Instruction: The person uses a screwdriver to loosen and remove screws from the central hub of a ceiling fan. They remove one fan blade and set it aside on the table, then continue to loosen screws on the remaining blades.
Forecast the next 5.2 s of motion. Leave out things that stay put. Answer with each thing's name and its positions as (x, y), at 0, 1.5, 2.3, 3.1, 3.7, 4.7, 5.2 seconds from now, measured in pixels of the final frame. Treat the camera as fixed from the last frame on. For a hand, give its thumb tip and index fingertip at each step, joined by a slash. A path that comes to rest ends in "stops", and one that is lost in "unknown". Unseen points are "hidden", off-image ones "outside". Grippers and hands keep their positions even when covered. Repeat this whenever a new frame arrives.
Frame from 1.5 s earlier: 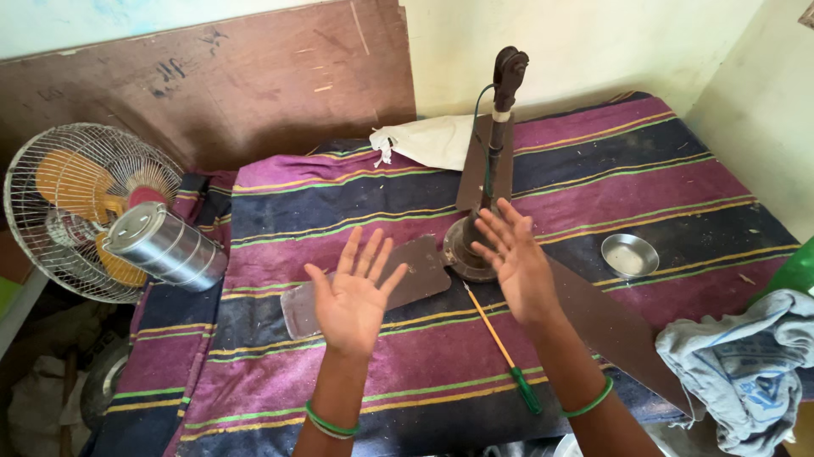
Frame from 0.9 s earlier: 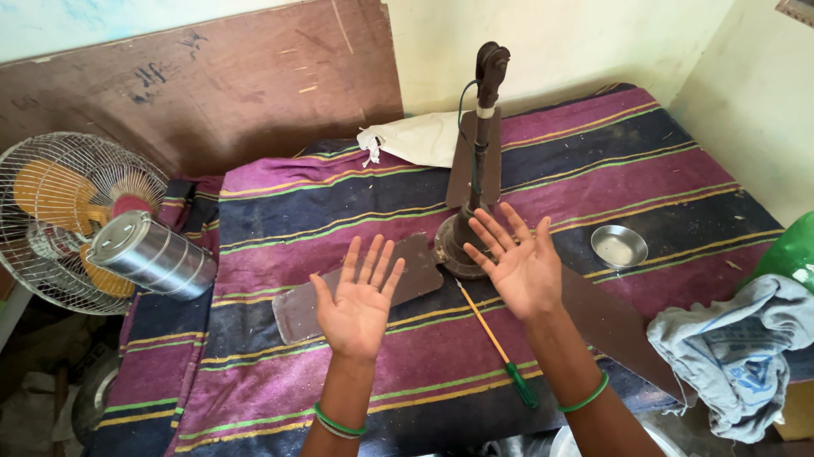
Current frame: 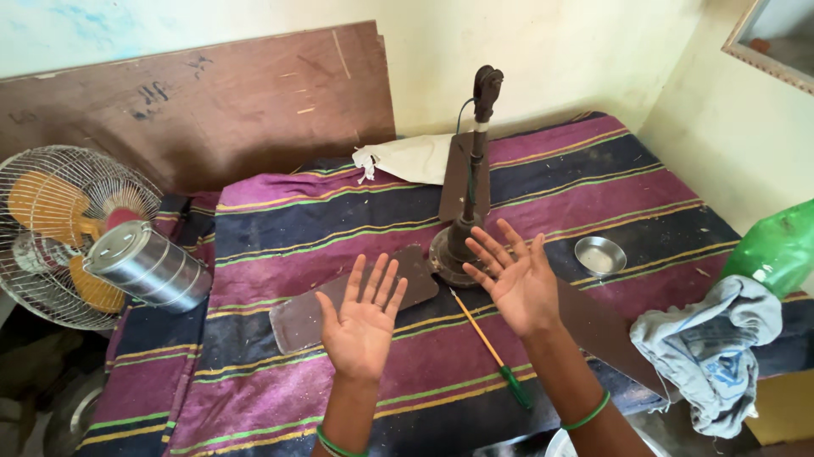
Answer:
green-handled screwdriver with yellow shaft: (493, 353) (477, 349) (512, 346) (483, 381) (492, 358) (524, 240) (497, 242)
left hand: (313, 290)/(364, 256) (409, 295)/(423, 293) (432, 319)/(439, 312) (391, 280)/(397, 280) (404, 270)/(406, 271) (417, 298)/(420, 293) (451, 295)/(441, 275)
right hand: (542, 235)/(499, 222) (478, 371)/(483, 348) (517, 358)/(514, 354) (504, 420)/(506, 408) (528, 413)/(527, 393) (562, 245)/(567, 234) (518, 248)/(523, 234)

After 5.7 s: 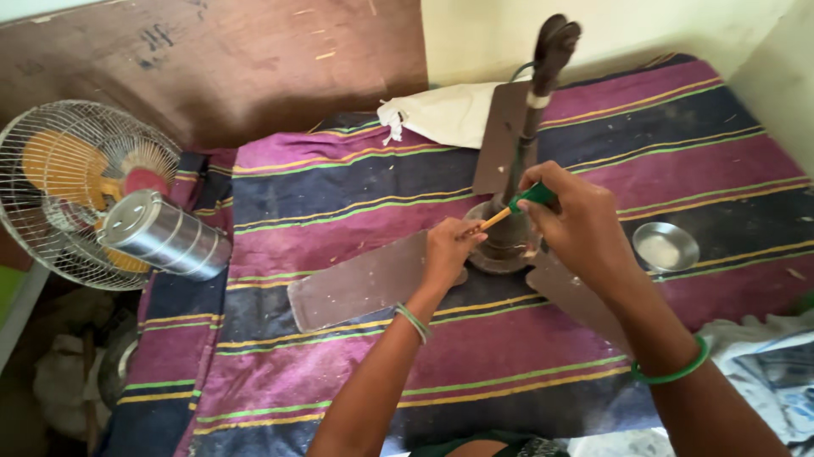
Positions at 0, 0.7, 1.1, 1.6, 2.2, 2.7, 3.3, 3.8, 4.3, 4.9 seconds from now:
green-handled screwdriver with yellow shaft: (505, 213) (484, 221) (480, 222) (475, 214) (472, 211) (469, 211) (463, 209) stops
left hand: (485, 237)/(480, 221) (475, 245)/(473, 236) (478, 243)/(474, 235) (474, 238)/(470, 229) (472, 236)/(468, 230) stops
right hand: (523, 204)/(529, 186) (478, 205)/(481, 187) (476, 200)/(480, 184) (468, 190)/(477, 170) (464, 188)/(467, 168) (462, 187)/(461, 166) (458, 185)/(451, 166) (451, 195)/(446, 176) stops

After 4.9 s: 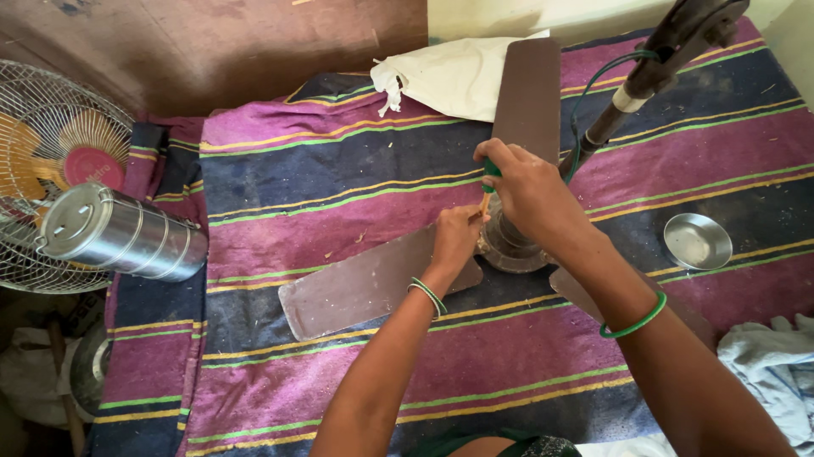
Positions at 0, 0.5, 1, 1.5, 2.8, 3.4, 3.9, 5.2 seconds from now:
right hand: (485, 178)/(483, 154) (477, 182)/(481, 159) (487, 135)/(507, 177) (462, 155)/(497, 185) (472, 156)/(505, 185) (498, 141)/(496, 178) (511, 145)/(517, 179) (514, 132)/(513, 165)

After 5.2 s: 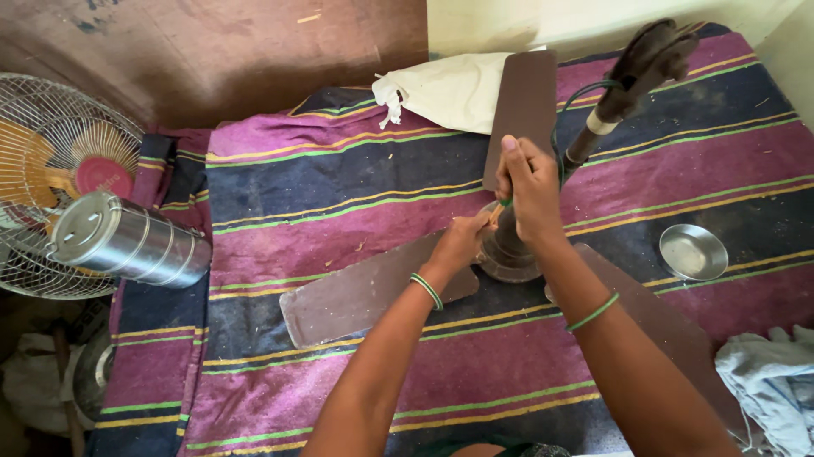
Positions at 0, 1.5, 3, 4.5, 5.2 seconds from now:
right hand: (510, 142)/(509, 175) (514, 147)/(504, 172) (496, 158)/(504, 160) (488, 190)/(493, 183) (497, 203)/(494, 194)

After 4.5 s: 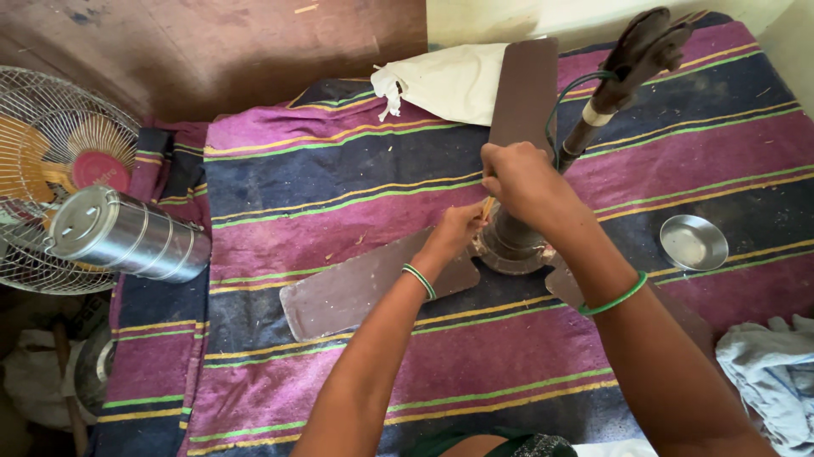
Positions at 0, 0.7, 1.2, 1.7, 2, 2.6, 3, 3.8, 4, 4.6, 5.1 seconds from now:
right hand: (486, 180)/(492, 173) (496, 193)/(492, 184) (480, 184)/(496, 151) (491, 181)/(510, 170) (493, 178)/(509, 167) (496, 178)/(493, 168) (491, 178)/(489, 176) (465, 170)/(479, 158) (482, 170)/(508, 157) (490, 180)/(489, 166) (487, 177)/(488, 167)

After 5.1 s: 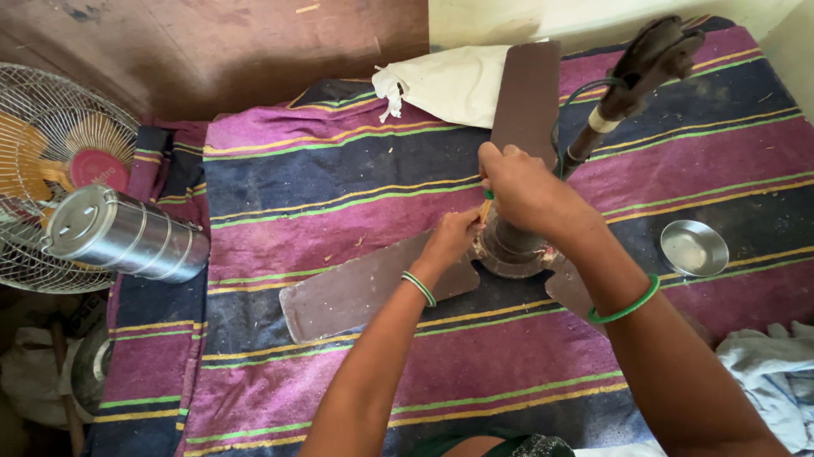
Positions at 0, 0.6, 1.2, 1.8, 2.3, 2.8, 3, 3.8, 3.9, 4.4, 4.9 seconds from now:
right hand: (490, 180)/(491, 169) (486, 163)/(517, 156) (489, 173)/(506, 162) (506, 193)/(486, 177) (479, 180)/(491, 151) (486, 173)/(513, 169) (490, 172)/(512, 165) (478, 173)/(507, 157) (478, 164)/(511, 151) (486, 177)/(508, 166) (503, 186)/(498, 171)

